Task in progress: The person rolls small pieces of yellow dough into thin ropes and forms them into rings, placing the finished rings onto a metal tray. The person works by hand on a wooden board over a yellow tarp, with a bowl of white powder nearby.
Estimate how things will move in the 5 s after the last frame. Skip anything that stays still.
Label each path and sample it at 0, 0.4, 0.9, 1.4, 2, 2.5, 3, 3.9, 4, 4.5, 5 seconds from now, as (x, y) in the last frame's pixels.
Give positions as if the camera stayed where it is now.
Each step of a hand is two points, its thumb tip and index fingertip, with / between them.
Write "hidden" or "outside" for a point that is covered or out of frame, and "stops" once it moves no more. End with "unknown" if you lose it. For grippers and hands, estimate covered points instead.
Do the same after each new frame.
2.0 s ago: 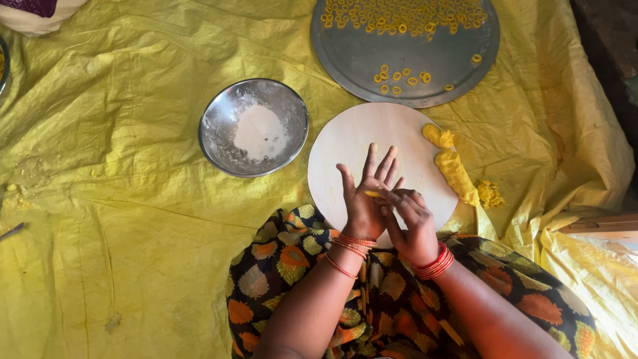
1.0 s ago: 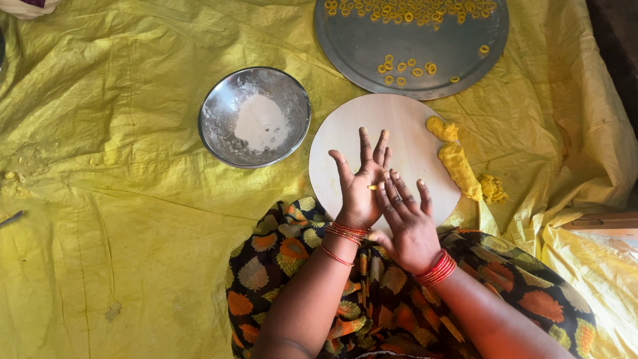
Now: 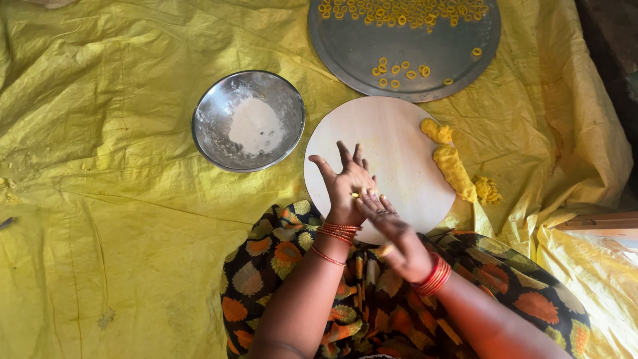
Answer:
small yellow dough piece: (357, 195) (378, 189) (391, 194) (377, 191) (372, 190) (371, 192) (369, 195) (380, 189) (366, 192) (362, 195) (377, 191)
left hand: (309, 159)/(343, 135) (313, 152)/(359, 123) (334, 158)/(375, 133) (324, 157)/(367, 126) (326, 161)/(367, 136) (330, 165)/(364, 138) (315, 158)/(356, 127) (351, 166)/(374, 144) (332, 167)/(362, 144) (315, 153)/(355, 125) (337, 164)/(379, 138)
right hand: (383, 244)/(367, 198) (406, 235)/(413, 178) (395, 198)/(397, 181) (389, 215)/(396, 183) (369, 256)/(390, 185) (375, 253)/(391, 185) (392, 250)/(400, 193) (373, 239)/(399, 176) (369, 255)/(385, 188) (420, 242)/(429, 190) (366, 243)/(393, 179)

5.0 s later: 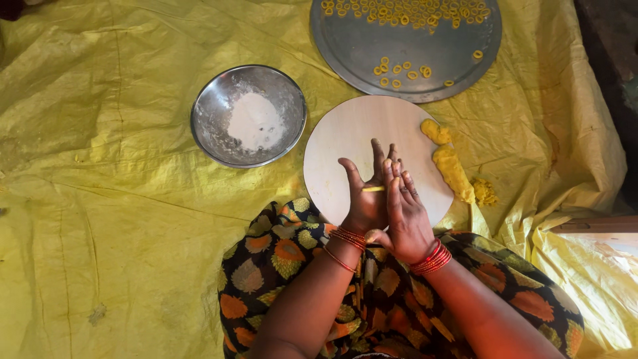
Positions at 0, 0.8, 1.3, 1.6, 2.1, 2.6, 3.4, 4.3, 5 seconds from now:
small yellow dough piece: (377, 188) (363, 195) (381, 188) (382, 186) (390, 193) (403, 194) (403, 183) (405, 182) hidden
left hand: (336, 161)/(379, 136) (320, 156)/(357, 133) (332, 157)/(384, 131) (328, 152)/(379, 125) (355, 145)/(403, 138) (411, 183)/(416, 187) (403, 171)/(411, 177) (395, 168)/(407, 171) (357, 155)/(398, 145)
right hand: (365, 240)/(394, 177) (374, 249)/(379, 195) (402, 196)/(396, 170) (413, 188)/(425, 157) (408, 192)/(415, 163) (423, 185)/(425, 174) (430, 189)/(424, 168) (420, 181)/(420, 170) (389, 201)/(390, 189)

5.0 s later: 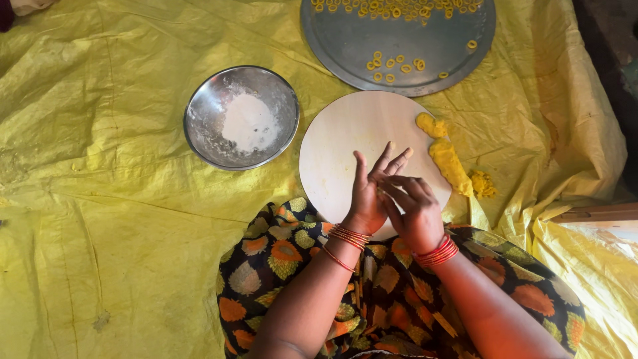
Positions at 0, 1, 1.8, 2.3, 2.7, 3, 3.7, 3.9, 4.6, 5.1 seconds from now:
small yellow dough piece: hidden (382, 183) (376, 183) (373, 185) (370, 188) (369, 190) (377, 196) (377, 194) (365, 191) (365, 193)
left hand: (351, 153)/(392, 141) (314, 152)/(367, 132) (315, 153)/(361, 130) (319, 157)/(357, 137) (335, 159)/(376, 145) (317, 156)/(366, 137) (322, 154)/(379, 130) (320, 152)/(376, 128) (312, 152)/(364, 129) (321, 156)/(371, 133)
right hand: (385, 198)/(385, 186) (412, 235)/(413, 175) (369, 255)/(381, 187) (366, 246)/(376, 181) (365, 237)/(377, 175) (382, 214)/(389, 177) (392, 197)/(391, 176) (398, 199)/(401, 175) (373, 243)/(387, 184) (371, 242)/(382, 181)

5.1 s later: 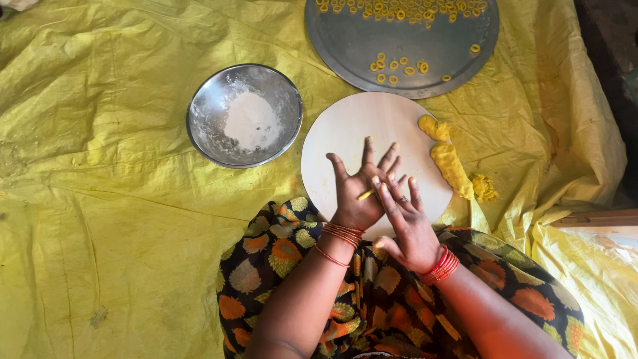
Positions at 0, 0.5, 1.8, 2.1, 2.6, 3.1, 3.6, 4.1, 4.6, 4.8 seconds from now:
small yellow dough piece: (369, 192) (372, 191) (383, 200) (411, 187) (401, 185) (393, 183) (386, 181) (384, 180) (391, 167) (388, 169)
left hand: (325, 155)/(375, 134) (327, 152)/(379, 131) (339, 150)/(386, 135) (404, 182)/(413, 185) (408, 200)/(409, 204) (397, 175)/(405, 176) (382, 171)/(393, 169) (390, 170)/(394, 170) (397, 172)/(393, 171) (387, 162)/(394, 158)
right hand: (374, 242)/(385, 181) (388, 244)/(410, 180) (399, 199)/(399, 185) (416, 193)/(417, 178) (419, 205)/(417, 195) (508, 141)/(508, 139) (451, 168)/(447, 153) (444, 159)/(456, 148) (445, 168)/(447, 159) (406, 183)/(408, 168)

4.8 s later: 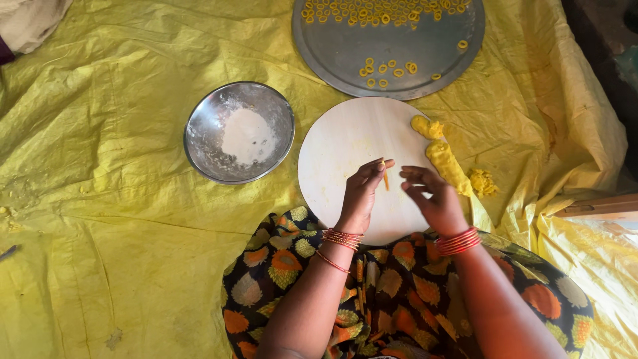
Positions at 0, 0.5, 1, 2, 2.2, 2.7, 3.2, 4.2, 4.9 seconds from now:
small yellow dough piece: (385, 175) (385, 175) (388, 171) (382, 173) (384, 171) (388, 171) (397, 175) (400, 186) (398, 194)
left hand: (383, 167)/(390, 163) (383, 170)/(386, 163) (388, 173)/(387, 166) (391, 176)/(381, 158) (388, 174)/(374, 153) (379, 169)/(383, 160) (386, 172)/(382, 162) (395, 182)/(398, 181) (392, 188)/(394, 177)
right hand: (404, 187)/(405, 171) (390, 191)/(385, 189) (398, 185)/(396, 184) (397, 186)/(396, 184) (397, 186)/(397, 183) (406, 183)/(405, 176) (418, 176)/(421, 165) (406, 181)/(415, 160) (402, 191)/(408, 174)

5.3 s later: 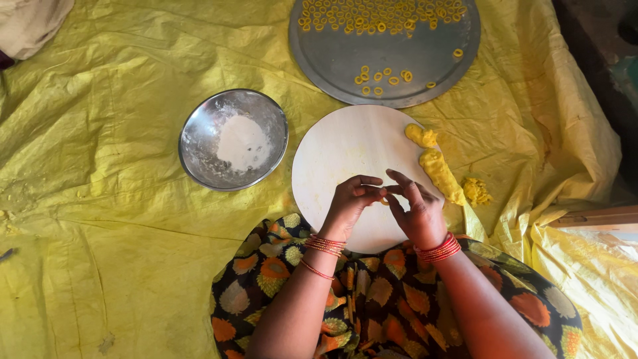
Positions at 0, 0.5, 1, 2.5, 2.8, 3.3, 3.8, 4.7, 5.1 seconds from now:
small yellow dough piece: (385, 199) (387, 192) (390, 195) (337, 95) (342, 89) (350, 80) stops
left hand: (382, 193)/(380, 183) (380, 184)/(377, 178) (383, 190)/(382, 180) (349, 95)/(335, 93) (412, 142)/(421, 125) (330, 110)/(334, 100) (310, 109)/(309, 102) (427, 140)/(431, 140) (415, 150)/(415, 143)
right hand: (389, 194)/(391, 172) (397, 191)/(395, 176) (396, 195)/(395, 187) (497, 157)/(495, 150) (498, 154)/(498, 148) (490, 152)/(489, 146) (483, 146)/(482, 142) stops

